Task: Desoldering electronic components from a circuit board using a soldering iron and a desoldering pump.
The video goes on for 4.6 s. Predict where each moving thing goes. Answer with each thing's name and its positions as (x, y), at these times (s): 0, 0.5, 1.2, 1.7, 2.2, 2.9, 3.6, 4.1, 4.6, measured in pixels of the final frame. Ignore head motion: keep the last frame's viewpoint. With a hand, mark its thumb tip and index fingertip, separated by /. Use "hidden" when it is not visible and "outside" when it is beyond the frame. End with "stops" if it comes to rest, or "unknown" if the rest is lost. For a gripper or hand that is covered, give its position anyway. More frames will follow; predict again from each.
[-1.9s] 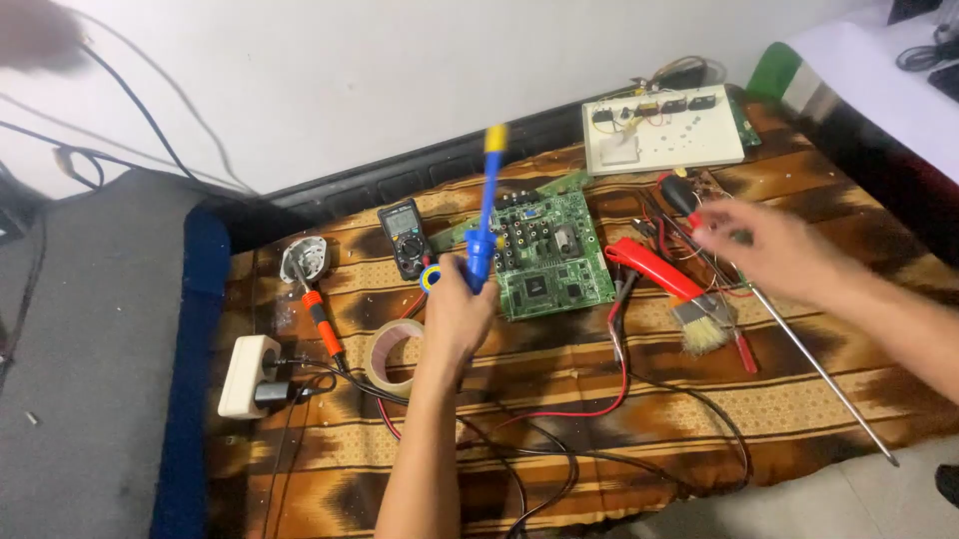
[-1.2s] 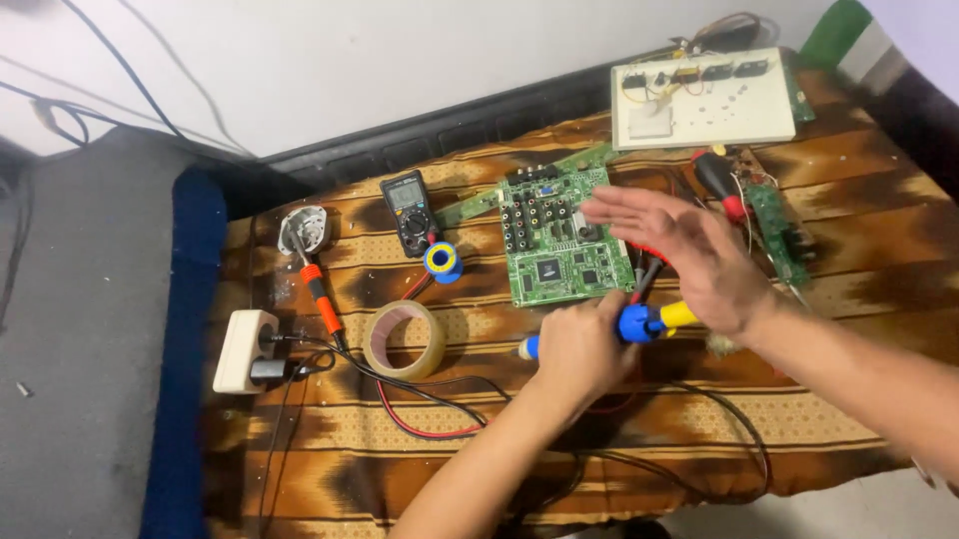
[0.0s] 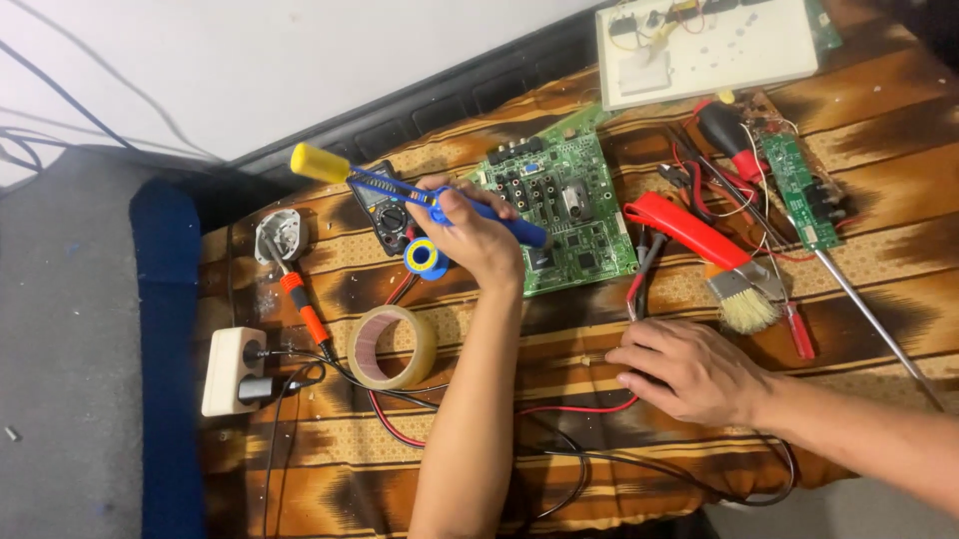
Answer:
blue and yellow desoldering pump: (445, 207) (456, 190) (687, 273) (436, 206) (471, 216) (552, 206) (654, 277) (489, 219) (507, 226)
left hand: (443, 194)/(443, 182) (536, 206)/(492, 163) (695, 295)/(700, 236) (458, 172)/(433, 155) (472, 217)/(467, 176) (589, 238)/(574, 206) (643, 315)/(664, 252) (519, 178)/(501, 169) (536, 204)/(504, 171)
right hand: (620, 377)/(613, 363) (708, 248)/(706, 279) (669, 131)/(595, 107) (618, 315)/(601, 297) (597, 343)/(605, 335) (739, 97)/(684, 131) (758, 95)/(623, 151) (637, 336)/(636, 339) (640, 336)/(645, 347)

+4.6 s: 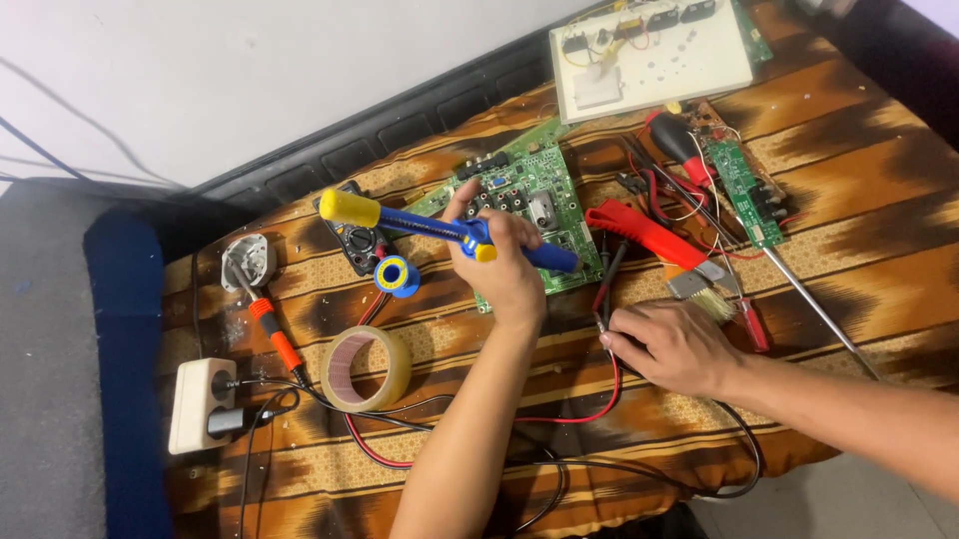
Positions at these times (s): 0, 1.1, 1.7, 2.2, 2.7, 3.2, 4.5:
blue and yellow desoldering pump: (477, 237) (617, 260) (526, 208) (464, 229) (484, 224) (486, 230) (470, 202)
multimeter probe with red lead: (611, 273) (611, 273) (611, 273) (611, 273) (656, 289) (649, 302) (645, 295)
left hand: (502, 214)/(471, 184) (609, 286)/(621, 236) (592, 237)/(539, 189) (448, 239)/(451, 184) (509, 209)/(475, 187) (519, 209)/(486, 197) (476, 202)/(481, 172)
right hand: (614, 337)/(619, 347) (658, 82)/(572, 121) (668, 165)/(653, 163) (653, 255)/(642, 211) (634, 282)/(624, 267) (618, 291)/(611, 285) (621, 289)/(615, 264)

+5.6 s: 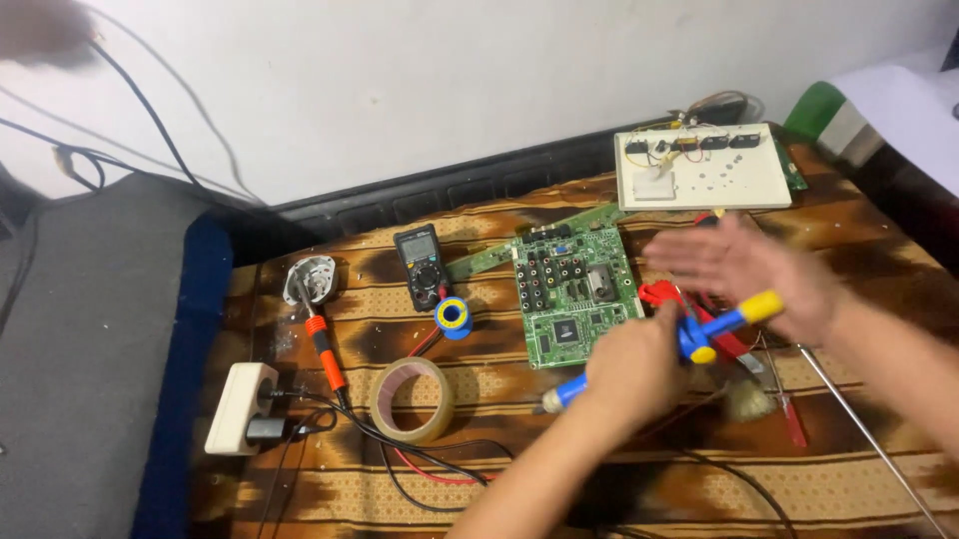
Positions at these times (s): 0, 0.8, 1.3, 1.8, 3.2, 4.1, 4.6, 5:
blue and yellow desoldering pump: (686, 338) (684, 339) (682, 341) (496, 261) (504, 283) stops
red utility knife: (671, 304) (671, 304) (671, 304) (671, 304) (661, 275) (666, 267) (686, 295) (679, 299)
left hand: (702, 371)/(674, 327) (712, 386)/(669, 320) (738, 391)/(681, 339) (515, 245)/(491, 259) (611, 343)/(597, 303) (607, 341)/(598, 303) (611, 348)/(596, 308) (611, 349)/(596, 311)
right hand: (728, 212)/(651, 239) (783, 183)/(692, 219) (759, 194)/(660, 228) (677, 327)/(661, 315) (679, 336)/(695, 329) (642, 320)/(654, 301) (642, 330)/(645, 308) (641, 332)/(641, 313)

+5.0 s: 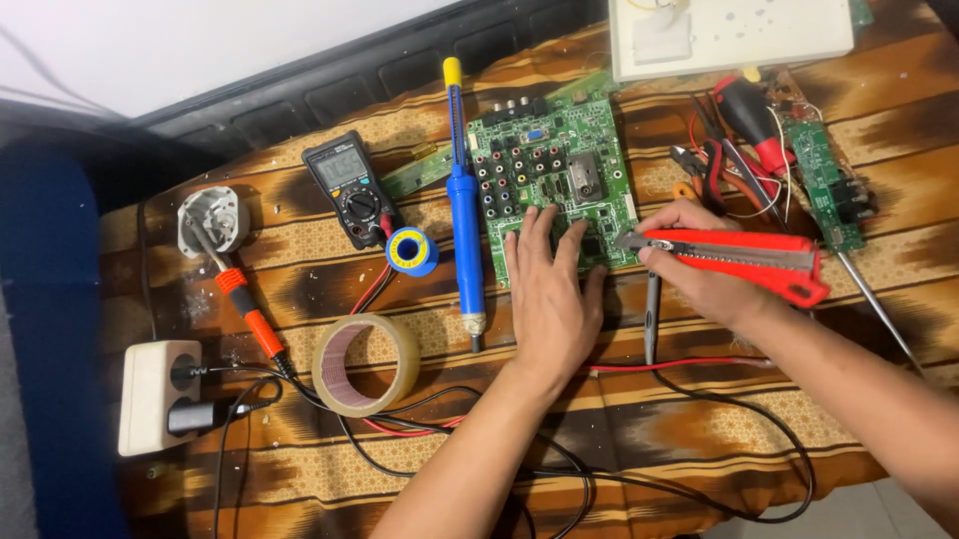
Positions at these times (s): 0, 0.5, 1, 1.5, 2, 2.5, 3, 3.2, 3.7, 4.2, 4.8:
red utility knife: (734, 258) (741, 261) (741, 256) (766, 258) (720, 270) (696, 179) (703, 171) (724, 159) (719, 135) (722, 134) (708, 118)
right hand: (639, 249)/(640, 224) (644, 246)/(647, 221) (647, 251)/(644, 227) (655, 228)/(672, 205) (628, 247)/(627, 216) (622, 170)/(628, 143) (605, 171)/(610, 139) (604, 168)/(610, 141) (609, 157)/(615, 135) (613, 161)/(620, 131) (608, 158)/(616, 147)

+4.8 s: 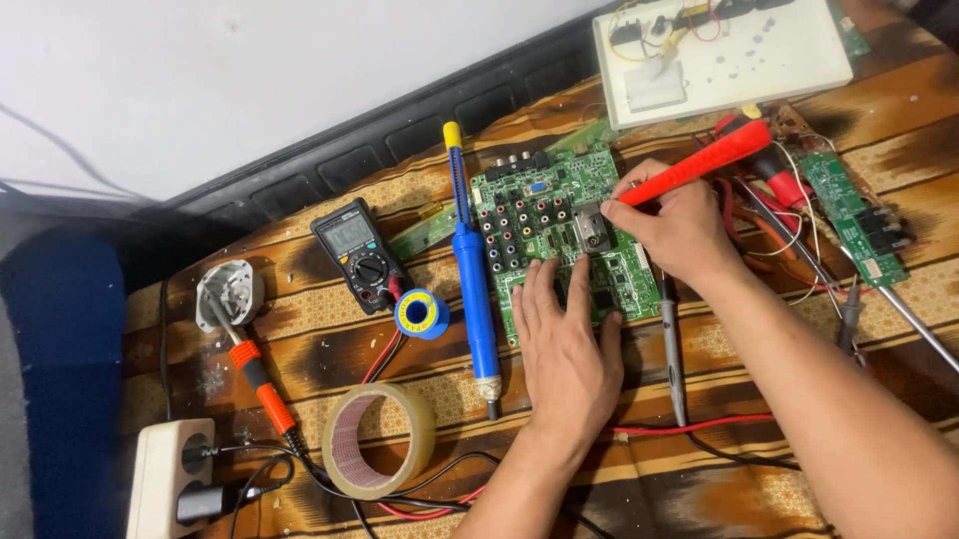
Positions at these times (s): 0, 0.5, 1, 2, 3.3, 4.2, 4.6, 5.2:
red utility knife: (692, 166) (688, 157) (686, 152) (686, 160) (694, 161) (656, 178) stops
multimeter probe with red lead: (850, 317) (850, 317) (850, 317) (850, 317) (850, 317) (834, 317) (827, 317) (781, 296)
multimeter probe with black lead: (671, 356) (671, 356) (671, 356) (671, 356) (671, 356) (671, 356) (675, 319) (650, 359)
left hand: (616, 320)/(583, 261) (615, 320)/(582, 262) (616, 320)/(585, 261) (610, 313)/(582, 260) (621, 322)/(590, 268) (618, 321)/(590, 267) (685, 372)/(705, 348) (633, 370)/(636, 361)
right hand: (607, 206)/(614, 195) (610, 207)/(615, 200) (608, 203)/(619, 198) (611, 197)/(618, 197) (612, 206)/(620, 197) (746, 129)/(758, 133) (869, 379)/(854, 348) (790, 369)/(776, 345)

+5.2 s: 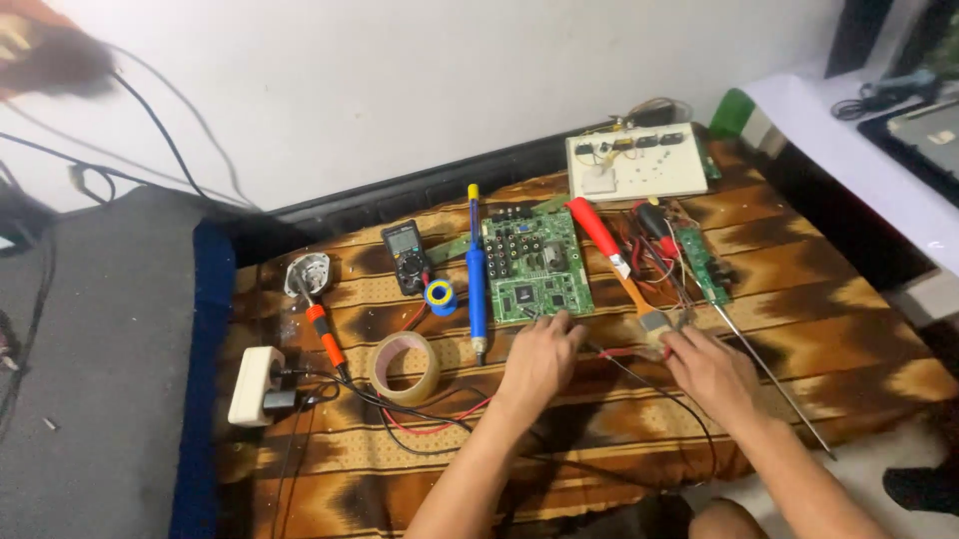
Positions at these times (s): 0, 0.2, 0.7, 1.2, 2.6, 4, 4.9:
multimeter probe with red lead: (679, 325) (722, 290) (615, 266) (588, 268) (568, 279) (562, 281) (560, 277)
multimeter probe with black lead: (583, 341) (526, 307) (509, 285) (481, 282) (500, 295) (508, 299) (511, 299)
left hand: (571, 345)/(575, 343) (509, 311)/(516, 311) (510, 281)/(516, 270) (482, 276)/(486, 277) (513, 288)/(508, 285) (521, 288)/(517, 284) (525, 290)/(518, 287)
right hand: (670, 359)/(662, 343) (706, 303)/(727, 309) (593, 247)/(593, 239) (566, 265)/(563, 264) (547, 281)/(543, 275) stops

